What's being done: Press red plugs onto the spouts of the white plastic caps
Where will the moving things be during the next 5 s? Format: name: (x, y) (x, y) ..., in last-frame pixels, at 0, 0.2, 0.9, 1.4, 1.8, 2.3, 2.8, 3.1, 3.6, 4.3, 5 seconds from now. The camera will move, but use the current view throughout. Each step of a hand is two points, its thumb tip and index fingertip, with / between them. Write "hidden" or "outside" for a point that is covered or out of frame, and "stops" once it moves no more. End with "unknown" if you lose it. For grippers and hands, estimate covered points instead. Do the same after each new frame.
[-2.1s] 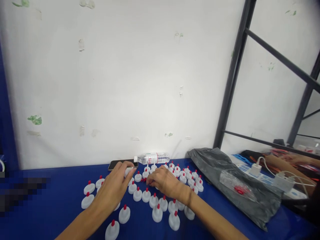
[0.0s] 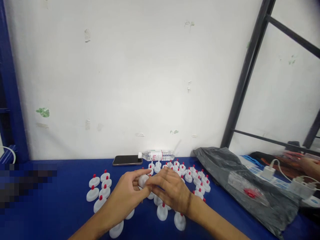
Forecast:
white plastic spout cap: (143, 181) (142, 182) (137, 184) (137, 184) (137, 184) hidden hidden hidden hidden hidden hidden
white plastic spout cap: (157, 169) (157, 169) (157, 170) (157, 171) (149, 167) (140, 173) (137, 174) (138, 175) (138, 176) (137, 178) (137, 178)
left hand: (151, 186)/(151, 171) (148, 189)/(151, 174) (135, 167)/(140, 166) (134, 170)/(141, 166) (128, 174)/(141, 167) (140, 173)/(142, 164) (138, 173)/(141, 168) (138, 175)/(141, 170) (138, 176)/(141, 173) stops
right hand: (151, 187)/(147, 185) (150, 189)/(145, 186) (154, 179)/(154, 178) (158, 175)/(155, 169) (159, 171)/(151, 161) (152, 183)/(142, 168) (155, 175)/(154, 180) (155, 179)/(148, 175) (157, 179)/(149, 177) (157, 186)/(147, 178) (155, 186)/(148, 187)

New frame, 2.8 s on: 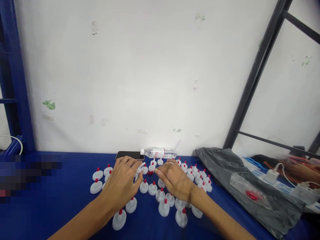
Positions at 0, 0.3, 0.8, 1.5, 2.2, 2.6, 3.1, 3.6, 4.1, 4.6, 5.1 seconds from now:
white plastic spout cap: (139, 170) (141, 170) (141, 172) (139, 174) (139, 174) (140, 173) (140, 174) (142, 174) (146, 173) (149, 169) (146, 171)
left hand: (141, 169)/(144, 164) (141, 170)/(144, 166) (141, 171)/(144, 169) (139, 173)/(142, 171) (140, 172)/(143, 171) (141, 172)/(145, 168) (141, 173)/(145, 170) (143, 177)/(147, 170) (147, 178)/(152, 174) (154, 170)/(152, 162) (154, 175)/(151, 165)
right hand: (158, 172)/(156, 177) (158, 176)/(150, 171) (159, 176)/(151, 173) (159, 182)/(149, 174) (157, 182)/(150, 183) (158, 182)/(155, 185) (161, 188)/(156, 184) (156, 172)/(155, 172) (154, 172)/(154, 171) (155, 172)/(154, 172) (155, 178)/(148, 175)

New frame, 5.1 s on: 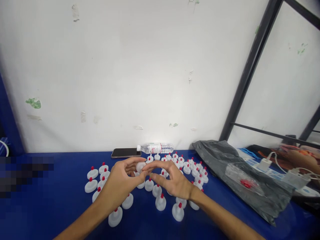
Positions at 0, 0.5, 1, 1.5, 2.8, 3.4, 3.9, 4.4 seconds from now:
white plastic spout cap: (141, 167) (143, 173) (135, 176) hidden hidden hidden hidden hidden
white plastic spout cap: (157, 157) (157, 157) (157, 157) (155, 157) (132, 163) (134, 164) (143, 165) (140, 168)
left hand: (148, 171)/(146, 161) (151, 178)/(148, 167) (135, 159)/(137, 159) (126, 160)/(133, 146) (136, 163)/(139, 158) (136, 165)/(140, 159) (141, 173)/(143, 166) (143, 172)/(147, 159)
right hand: (149, 174)/(142, 172) (144, 183)/(139, 178) (153, 168)/(153, 168) (155, 158)/(152, 160) unknown

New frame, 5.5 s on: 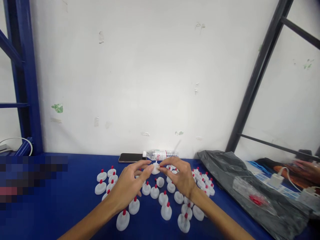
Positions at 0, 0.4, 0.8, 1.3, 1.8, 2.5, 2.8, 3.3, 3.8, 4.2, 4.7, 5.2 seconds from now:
white plastic spout cap: (156, 165) (156, 165) (156, 162) (144, 159) (141, 160) (142, 159) (142, 160) (140, 164) (142, 167) (141, 175) (141, 175) hidden
left hand: (154, 168)/(153, 164) (141, 167)/(146, 169) (140, 166)/(146, 165) (148, 161)/(143, 162) (148, 162)/(139, 160) (145, 161)/(142, 157) (146, 161)/(145, 158) (148, 165)/(148, 169) (153, 170)/(148, 177) (145, 160)/(142, 172) (141, 165)/(142, 176) (141, 166)/(141, 178)
right hand: (159, 168)/(159, 167) (161, 169)/(159, 169) (158, 158)/(156, 161) (157, 153)/(151, 152) (148, 179)/(145, 180) (150, 162)/(148, 156) (149, 162)/(147, 159) (147, 166)/(141, 166) (143, 173)/(142, 172) (149, 172)/(149, 170) (158, 184)/(155, 177) (158, 179)/(158, 175)

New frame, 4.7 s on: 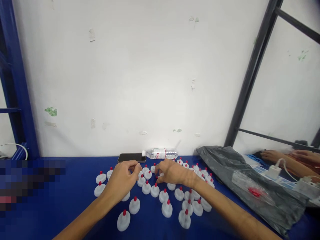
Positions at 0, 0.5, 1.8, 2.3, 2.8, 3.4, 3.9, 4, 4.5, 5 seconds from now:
white cap with red plug: (185, 219) (185, 219) (185, 219) (185, 219) (184, 222) (182, 231) (182, 231) (182, 231) (182, 231) hidden
white cap with red plug: (99, 190) (99, 190) (99, 190) (99, 190) (99, 190) (99, 190) (114, 201) (119, 208) (125, 211) (126, 210)
bunch of white caps with red plugs: (178, 188) (178, 188) (178, 188) (178, 188) (178, 184) (170, 186) (167, 187) (167, 188) stops
left hand: (140, 165)/(142, 175) (140, 166)/(140, 178) (144, 174)/(143, 168) (145, 176)/(147, 170) (146, 175)/(148, 168) (116, 149)/(118, 159) (132, 163)/(135, 171) (138, 167)/(141, 172) (139, 170)/(143, 173) (136, 171)/(140, 166)
right hand: (158, 183)/(155, 175) (158, 178)/(157, 173) (162, 155)/(161, 156) (196, 147)/(188, 157) (183, 152)/(173, 160) (193, 147)/(182, 153) (184, 152)/(173, 160) (180, 156)/(170, 161) (173, 164)/(169, 169) (170, 169)/(167, 167)

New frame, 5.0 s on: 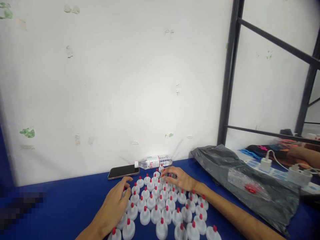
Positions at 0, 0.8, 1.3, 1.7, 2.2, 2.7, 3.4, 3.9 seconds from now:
left hand: (127, 187)/(132, 180) (127, 188)/(133, 182) (128, 188)/(133, 183) (128, 188)/(134, 186) stops

